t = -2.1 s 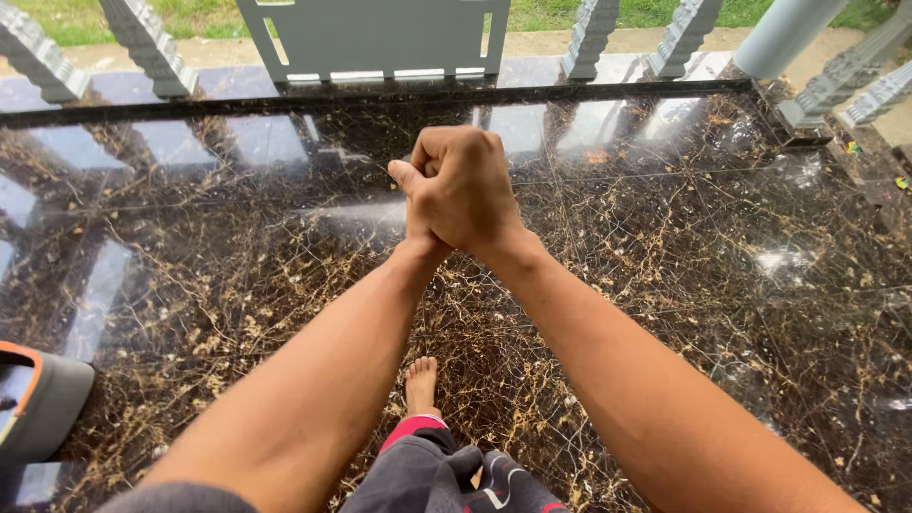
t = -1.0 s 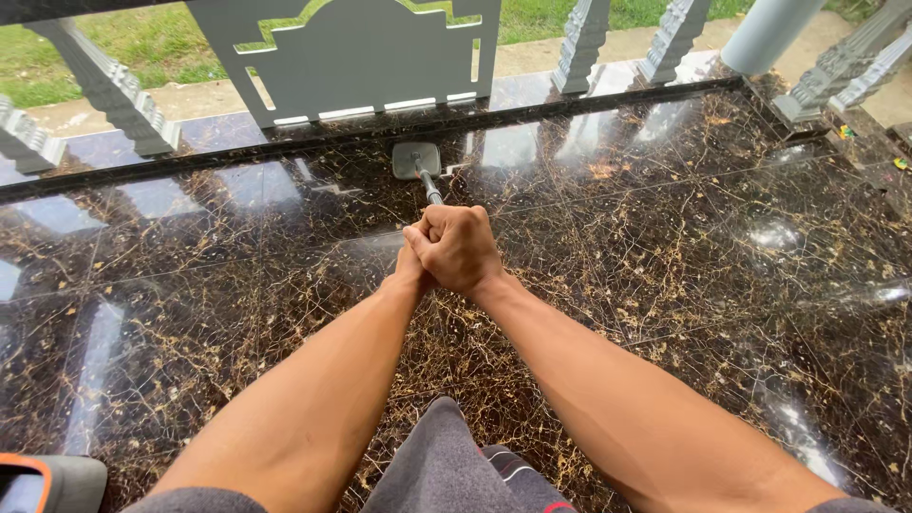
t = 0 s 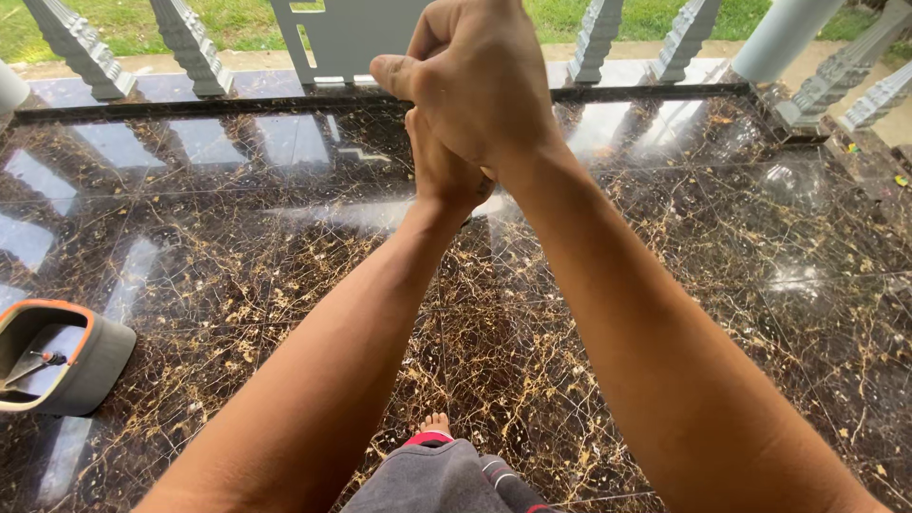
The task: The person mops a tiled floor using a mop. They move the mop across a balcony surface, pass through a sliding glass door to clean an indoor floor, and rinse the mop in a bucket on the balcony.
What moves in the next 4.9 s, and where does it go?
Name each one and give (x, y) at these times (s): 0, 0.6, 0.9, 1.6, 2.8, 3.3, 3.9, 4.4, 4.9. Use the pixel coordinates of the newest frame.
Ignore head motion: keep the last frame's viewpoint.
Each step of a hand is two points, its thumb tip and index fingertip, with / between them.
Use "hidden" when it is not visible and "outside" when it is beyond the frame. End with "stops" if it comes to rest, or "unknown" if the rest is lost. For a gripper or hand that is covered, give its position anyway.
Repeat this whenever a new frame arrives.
gray flat mop with long handle: hidden (439, 180) (441, 174) (435, 259) (414, 261) (416, 333) (454, 491) (473, 267) (440, 311)
left hand: (515, 116)/(491, 131) (443, 216)/(452, 223) (452, 235)/(452, 232) (471, 315)/(455, 297) (417, 271)/(438, 276) (442, 338)/(446, 332) (487, 351)/(459, 330) (491, 266)/(483, 272) (472, 319)/(468, 335)
right hand: (380, 59)/(416, 81) (420, 229)/(432, 239) (420, 219)/(432, 233) (413, 320)/(428, 336) (380, 326)/(403, 337) (390, 423)/(410, 441) (336, 443)/(374, 459) (382, 308)/(439, 352) (414, 381)/(448, 414)

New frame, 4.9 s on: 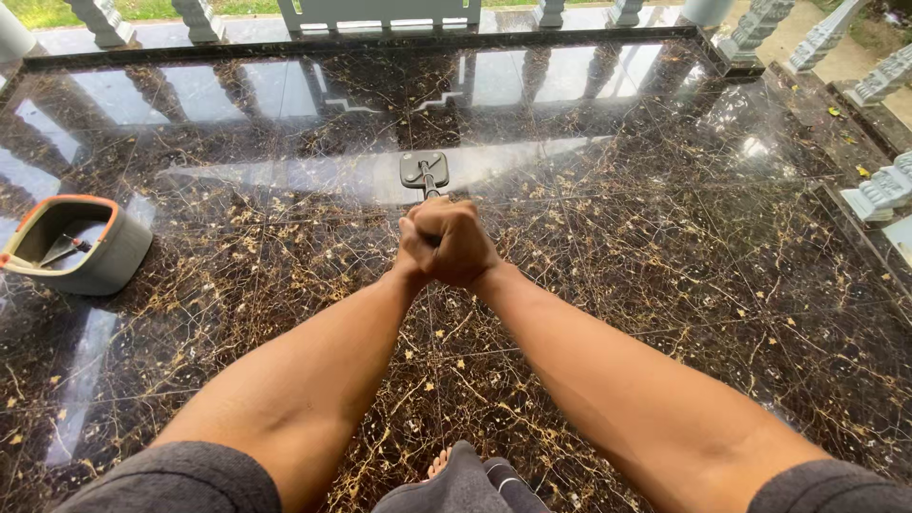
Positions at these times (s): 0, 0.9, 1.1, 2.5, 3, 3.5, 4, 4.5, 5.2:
gray flat mop with long handle: (429, 184) (422, 260) (419, 252) (436, 246) (443, 283) (474, 334) (511, 357) (455, 316) (463, 312)
left hand: (458, 207)/(455, 223) (453, 284)/(452, 288) (434, 243)/(452, 265) (455, 249)/(467, 256) (481, 307)/(476, 313) (481, 295)/(481, 313) (510, 324)/(515, 327) (432, 295)/(467, 302) (480, 346)/(476, 345)
right hand: (408, 223)/(438, 249) (406, 308)/(433, 332) (407, 283)/(429, 325) (408, 287)/(440, 313) (442, 327)/(471, 354) (443, 343)/(486, 384) (467, 376)/(505, 434) (434, 380)/(468, 402) (444, 367)/(473, 398)

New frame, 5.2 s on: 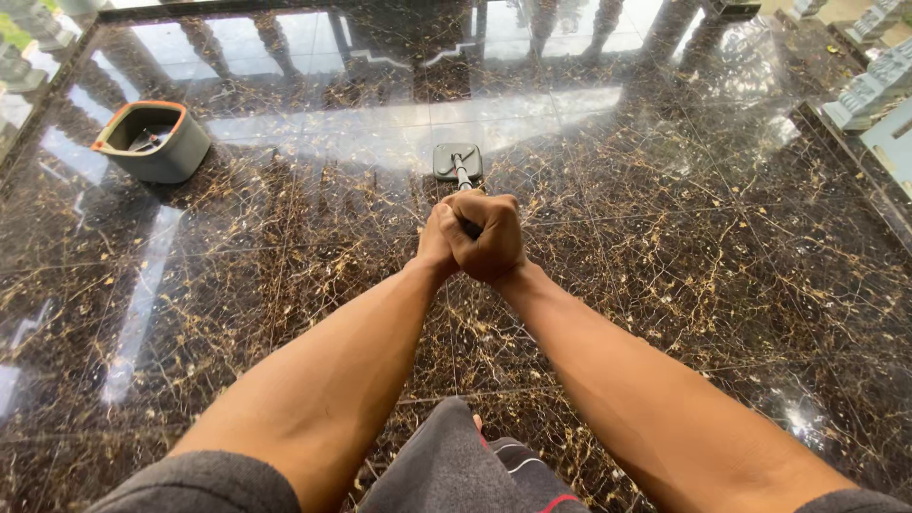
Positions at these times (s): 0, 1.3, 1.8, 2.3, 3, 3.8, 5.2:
gray flat mop with long handle: (462, 175) (490, 245) (471, 221) (478, 285) (498, 396) (468, 246) outside
left hand: (477, 219)/(474, 219) (487, 212)/(516, 228) (509, 261)/(503, 261) (505, 306)/(503, 309) (489, 332)/(521, 329) (487, 286)/(479, 265) outside
right hand: (444, 206)/(468, 233) (459, 239)/(492, 277) (481, 260)/(505, 285) (476, 334)/(508, 358) (451, 456)/(510, 503) (454, 296)/(477, 322) unknown

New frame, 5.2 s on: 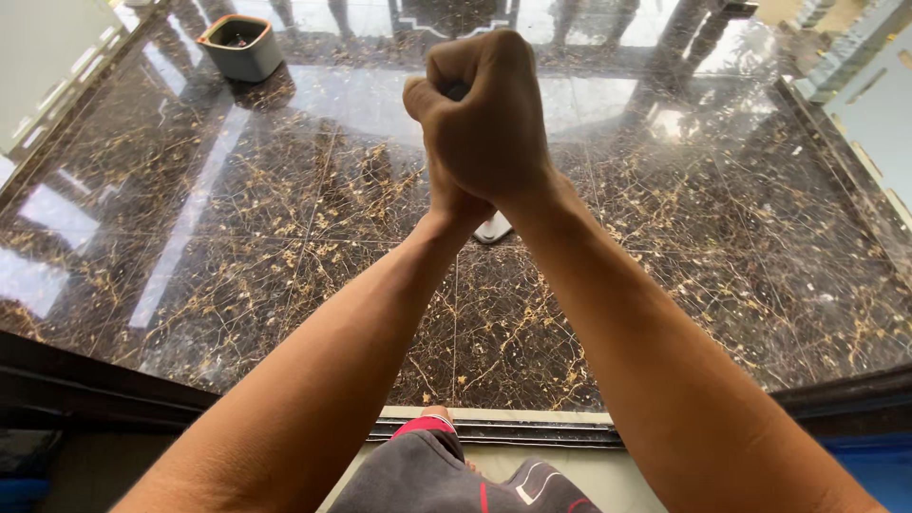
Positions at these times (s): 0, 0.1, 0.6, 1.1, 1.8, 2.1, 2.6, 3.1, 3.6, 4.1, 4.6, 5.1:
gray flat mop with long handle: (490, 228) (494, 232) (461, 144) (472, 145) (510, 268) (517, 426) (533, 257) (469, 161) (471, 161) (471, 204) (520, 223) (494, 280)
left hand: (513, 123)/(486, 86) (511, 132)/(497, 111) (517, 160)/(506, 170) (500, 200)/(499, 188) (539, 271)/(519, 273) (587, 288)/(558, 275) (528, 236)/(534, 256) (492, 177)/(504, 191) (493, 215)/(486, 213) (510, 246)/(503, 241) (548, 265)/(529, 269) (467, 244)/(505, 275)
right hand: (415, 89)/(456, 125) (429, 97)/(464, 135) (470, 125)/(485, 155) (466, 174)/(483, 198) (475, 264)/(500, 314) (486, 264)/(519, 336) (480, 252)/(499, 299) (459, 173)/(479, 198) (460, 201)/(479, 221) (472, 230)/(490, 256) (450, 234)/(477, 305) (436, 273)/(462, 324)

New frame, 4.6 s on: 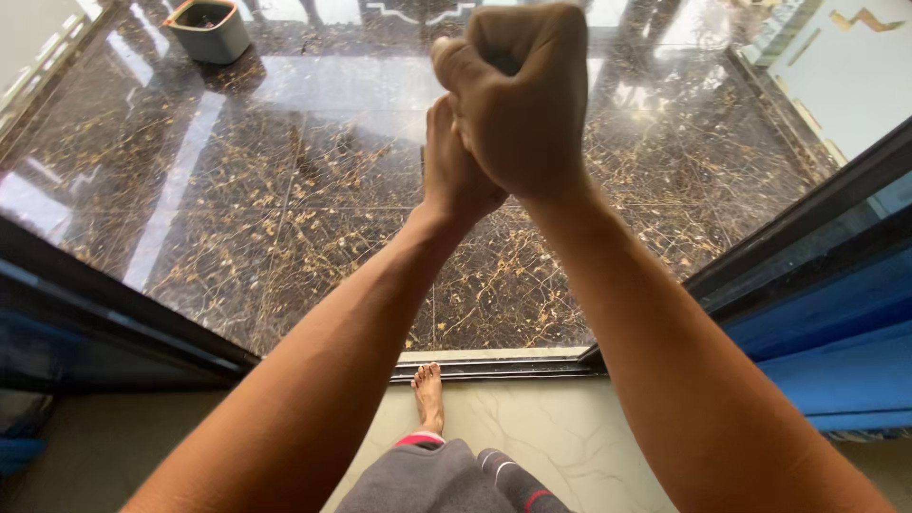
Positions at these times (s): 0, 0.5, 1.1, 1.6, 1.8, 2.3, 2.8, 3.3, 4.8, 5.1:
gray flat mop with long handle: (503, 64) (483, 128) (455, 99) (467, 129) (471, 170) (531, 132) (491, 149) (482, 96) (475, 233) (491, 224)
left hand: (526, 127)/(511, 136) (461, 113)/(491, 147) (469, 134)/(472, 144) (477, 175)/(466, 174) (489, 163)/(485, 177) (564, 165)/(551, 166) (496, 170)/(502, 184) (503, 148)/(496, 146) (487, 208)/(492, 230) (468, 189)/(487, 217)
right hand: (452, 41)/(471, 100) (439, 94)/(459, 142) (430, 123)/(447, 141) (437, 141)/(460, 165) (444, 149)/(471, 179) (486, 106)/(512, 169) (476, 158)/(491, 187) (475, 120)/(493, 139) (386, 225)/(419, 285) (426, 205)/(444, 240)

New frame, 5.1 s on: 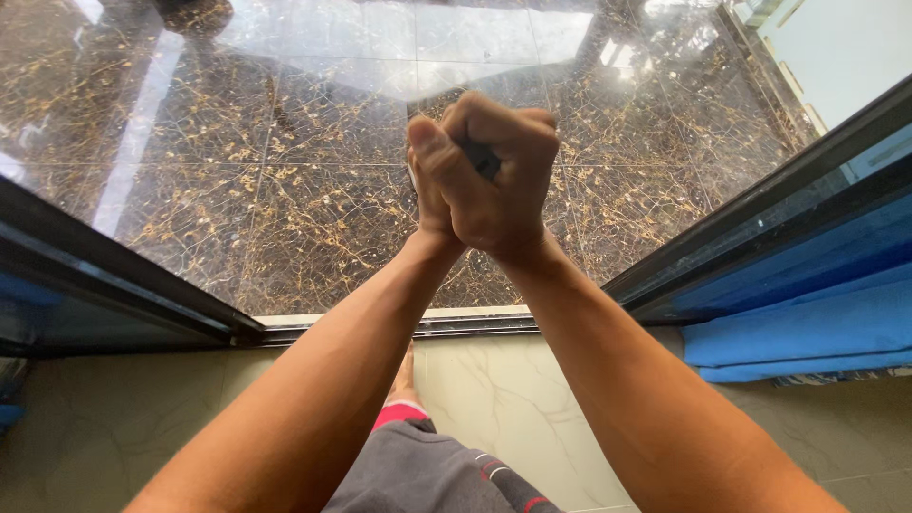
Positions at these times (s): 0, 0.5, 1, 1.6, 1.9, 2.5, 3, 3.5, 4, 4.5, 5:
gray flat mop with long handle: (482, 161) (437, 97) (441, 87) (437, 132) (418, 197) (446, 217) (420, 156) (422, 70) (424, 66) (422, 114) (405, 229)
left hand: (456, 131)/(473, 162) (447, 151)/(438, 165) (456, 153)/(457, 145) (459, 194)/(458, 184) (446, 223)/(444, 238) (468, 182)/(476, 177) (430, 149)/(420, 150) (439, 115)/(435, 119) (442, 118)/(440, 108) (448, 158)/(444, 145) (446, 260)/(434, 253)
right hand: (425, 129)/(441, 168) (392, 131)/(413, 151) (425, 131)/(443, 153) (423, 171)/(445, 197) (402, 229)/(414, 259) (390, 186)/(414, 212) (381, 149)/(397, 166) (394, 63)/(410, 71) (406, 87)/(417, 94) (410, 138)/(423, 147) (382, 276)/(392, 288)

